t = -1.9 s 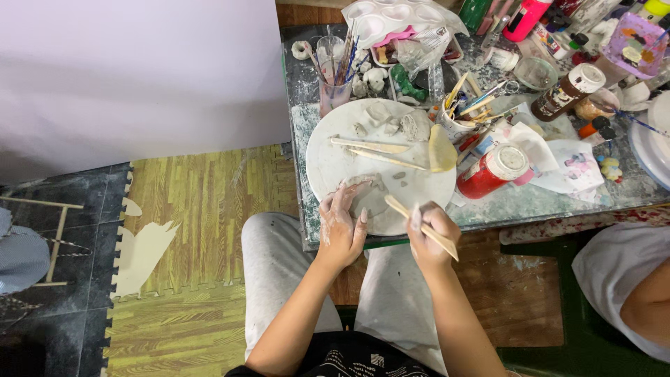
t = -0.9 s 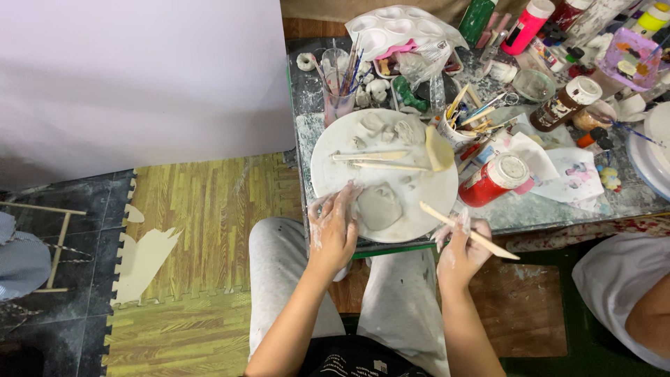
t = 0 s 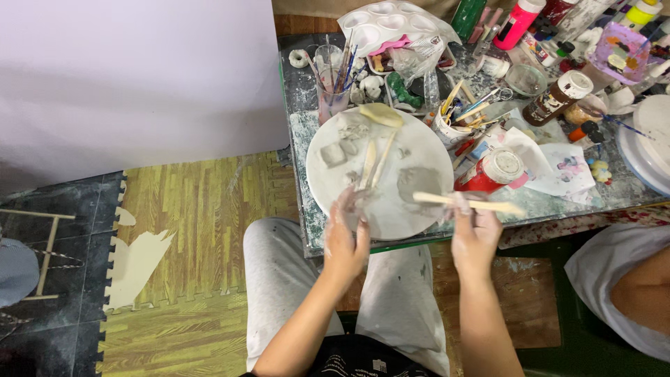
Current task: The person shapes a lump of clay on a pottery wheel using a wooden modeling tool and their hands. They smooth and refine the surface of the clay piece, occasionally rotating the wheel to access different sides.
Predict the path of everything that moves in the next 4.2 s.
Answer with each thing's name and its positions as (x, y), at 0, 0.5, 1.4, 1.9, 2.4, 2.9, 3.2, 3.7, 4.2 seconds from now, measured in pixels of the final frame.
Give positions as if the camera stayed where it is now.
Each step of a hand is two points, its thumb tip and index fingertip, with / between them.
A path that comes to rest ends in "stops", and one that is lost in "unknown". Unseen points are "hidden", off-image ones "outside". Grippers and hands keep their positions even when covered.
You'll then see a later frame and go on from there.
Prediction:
wooden modeling tool: (468, 203) (483, 219) (425, 192) (464, 192) (457, 196) (437, 205) (460, 206) (462, 206) (449, 215)
round white pottery wheel: (379, 173) (378, 176) (376, 186) stops
flat rounded gray clay piece: (420, 185) (427, 160) (415, 136) (425, 139) stops
left hand: (361, 220)/(347, 186) (326, 195)/(298, 175) (316, 208)/(301, 192) (312, 205)/(299, 189) (307, 200)/(297, 185) (304, 196)/(294, 179) (303, 186)/(299, 168) (303, 176)/(303, 159) (302, 172)/(302, 157)
right hand: (455, 200)/(452, 196) (485, 213)/(506, 190) (416, 191)/(417, 181) (453, 195)/(450, 187) (442, 196)/(443, 187) (424, 203)/(428, 198) (447, 209)/(446, 201) (447, 205)/(447, 199) (430, 211)/(433, 206)

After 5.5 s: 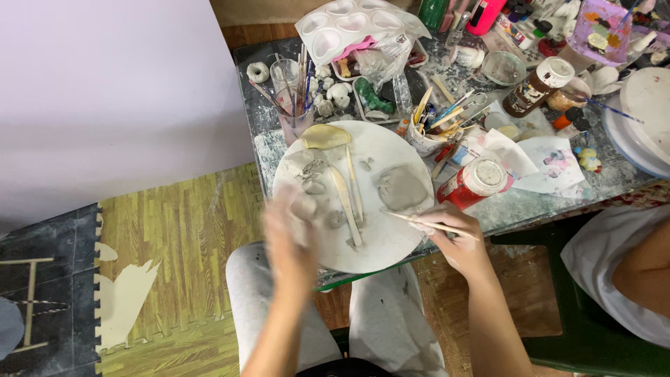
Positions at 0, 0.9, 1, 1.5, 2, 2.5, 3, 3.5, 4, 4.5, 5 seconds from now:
wooden modeling tool: (434, 225) (429, 247) (441, 250) (437, 247) (491, 237) (528, 250) (450, 247) (408, 267) (415, 251) (407, 251) (418, 248)
flat rounded gray clay piece: (402, 187) (398, 211) stops
left hand: (301, 222)/(290, 190) (354, 246)/(371, 209) (360, 247)/(376, 211) (356, 241)/(358, 209) (374, 257)/(378, 222) (377, 264)/(373, 221) (365, 254)/(355, 212) (371, 257)/(355, 210) stops
right hand: (427, 228)/(422, 220) (423, 249)/(417, 238) (430, 247)/(427, 238) (427, 247)/(434, 244) (496, 231)/(486, 229) (523, 248)/(506, 221) (433, 244)/(436, 239) (390, 248)/(401, 250) (397, 244)/(403, 240) (391, 243)/(400, 242) (400, 235)/(409, 236)

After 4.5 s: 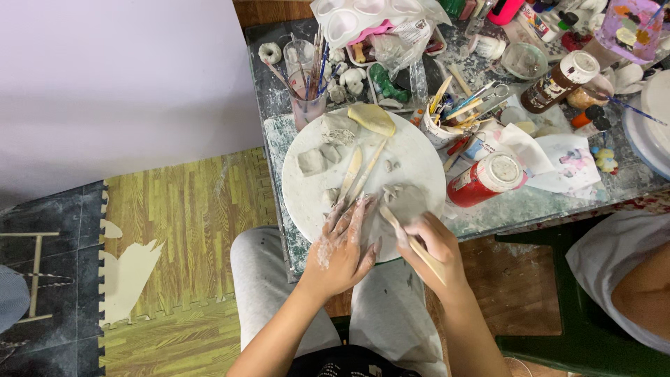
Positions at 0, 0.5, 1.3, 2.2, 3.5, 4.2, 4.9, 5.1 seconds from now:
wooden modeling tool: (412, 244) (424, 241) (444, 256) (447, 232) (429, 204) (440, 190) (432, 212) (441, 210)
flat rounded gray clay piece: (404, 203) (404, 203) (404, 203) (394, 214) (382, 220) stops
left hand: (378, 247)/(360, 197) (378, 247)/(360, 199) (377, 249)/(361, 200) (373, 251)/(352, 194) (359, 256)/(354, 209) (360, 257)/(361, 213) (360, 258)/(367, 216) (352, 254)/(366, 216)
right hand: (397, 235)/(406, 235) (406, 227)/(415, 229) (424, 243)/(427, 241) (436, 226)/(429, 209) (419, 215)/(419, 204) (426, 199)/(428, 192) (424, 224)/(421, 214) (427, 218)/(427, 213)

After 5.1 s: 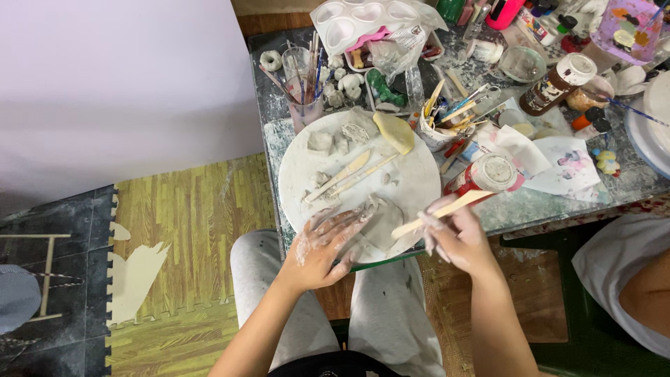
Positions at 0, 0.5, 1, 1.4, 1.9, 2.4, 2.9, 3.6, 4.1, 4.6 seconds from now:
wooden modeling tool: (441, 213) (450, 206) (477, 223) (456, 255) (454, 272) (418, 257) (431, 250) (429, 253) (435, 244) (430, 236)
flat rounded gray clay piece: (381, 222) (381, 222) (381, 222) (381, 222) (385, 219) (373, 235) stops
left hand: (351, 256)/(365, 218) (347, 251)/(358, 207) (325, 238)/(327, 199) (333, 238)/(281, 215) (356, 237)/(301, 221) (353, 237)/(301, 221) (350, 237)/(298, 219) (347, 234)/(297, 217) (342, 231)/(293, 213) (336, 228)/(291, 201)
right hand: (427, 221)/(427, 216) (435, 216)/(438, 207) (480, 222)/(469, 216) (460, 253)/(453, 236) (445, 264)/(432, 254) (406, 256)/(404, 248) (417, 247)/(415, 241) (409, 249)/(410, 248) (416, 245)/(415, 241) (418, 243)/(412, 240)

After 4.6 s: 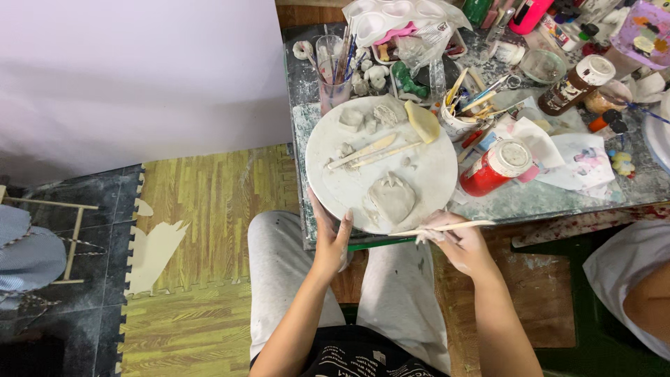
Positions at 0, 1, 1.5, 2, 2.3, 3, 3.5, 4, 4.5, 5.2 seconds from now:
wooden modeling tool: (442, 228) (433, 238) (439, 240) (442, 227) (465, 216) (428, 231) (455, 217) (433, 211) (434, 203) (443, 193)
flat rounded gray clay piece: (390, 199) (390, 199) (390, 199) (390, 199) (390, 199) (390, 199) (390, 199) (390, 199) (390, 199) (376, 198)
left hand: (351, 213)/(310, 185) (372, 224)/(321, 207) (369, 223)/(317, 206) (359, 217)/(311, 195) (355, 216)/(310, 193) (351, 213)/(306, 189) (344, 209)/(307, 186) (341, 208)/(307, 185) (341, 208)/(307, 185) (323, 207)/(296, 190)
right hand: (430, 234)/(425, 231) (421, 233)/(423, 226) (421, 236)/(423, 230) (428, 232)/(424, 225) (452, 220)/(447, 213) (415, 236)/(409, 227) (444, 225)/(442, 218) (431, 219)/(427, 215) (431, 213)/(424, 209) (441, 200)/(433, 195)

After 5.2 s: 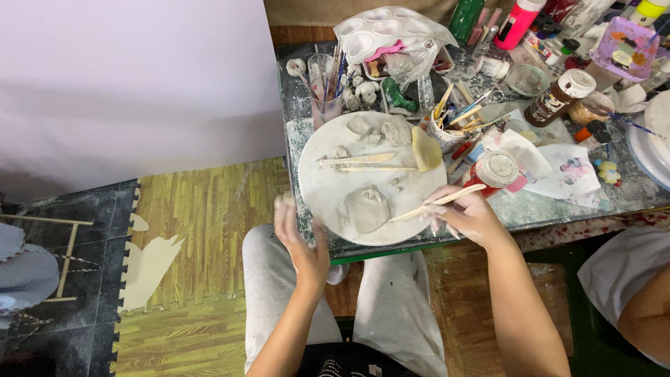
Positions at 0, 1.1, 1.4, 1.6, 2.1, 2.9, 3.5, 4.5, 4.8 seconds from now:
wooden modeling tool: (437, 203) (394, 219) (384, 218) (383, 220) (406, 204) (392, 216) (381, 223) (455, 207) (459, 214)
flat rounded gray clay piece: (366, 209) (348, 200) stops
left hand: (317, 219)/(290, 202) (331, 232)/(340, 206) (330, 233)/(338, 204) (331, 236)/(338, 204) (336, 233)/(338, 198) (339, 233)/(341, 199) (340, 238)/(340, 193) (357, 253)/(363, 217) (350, 244)/(349, 204)
right hand: (434, 211)/(427, 205) (395, 224)/(387, 218) (384, 221)/(374, 215) (380, 224)/(369, 216) (402, 207)/(394, 200) (392, 220)/(383, 215) (376, 228)/(366, 218) (449, 213)/(445, 206) (454, 215)/(448, 209)

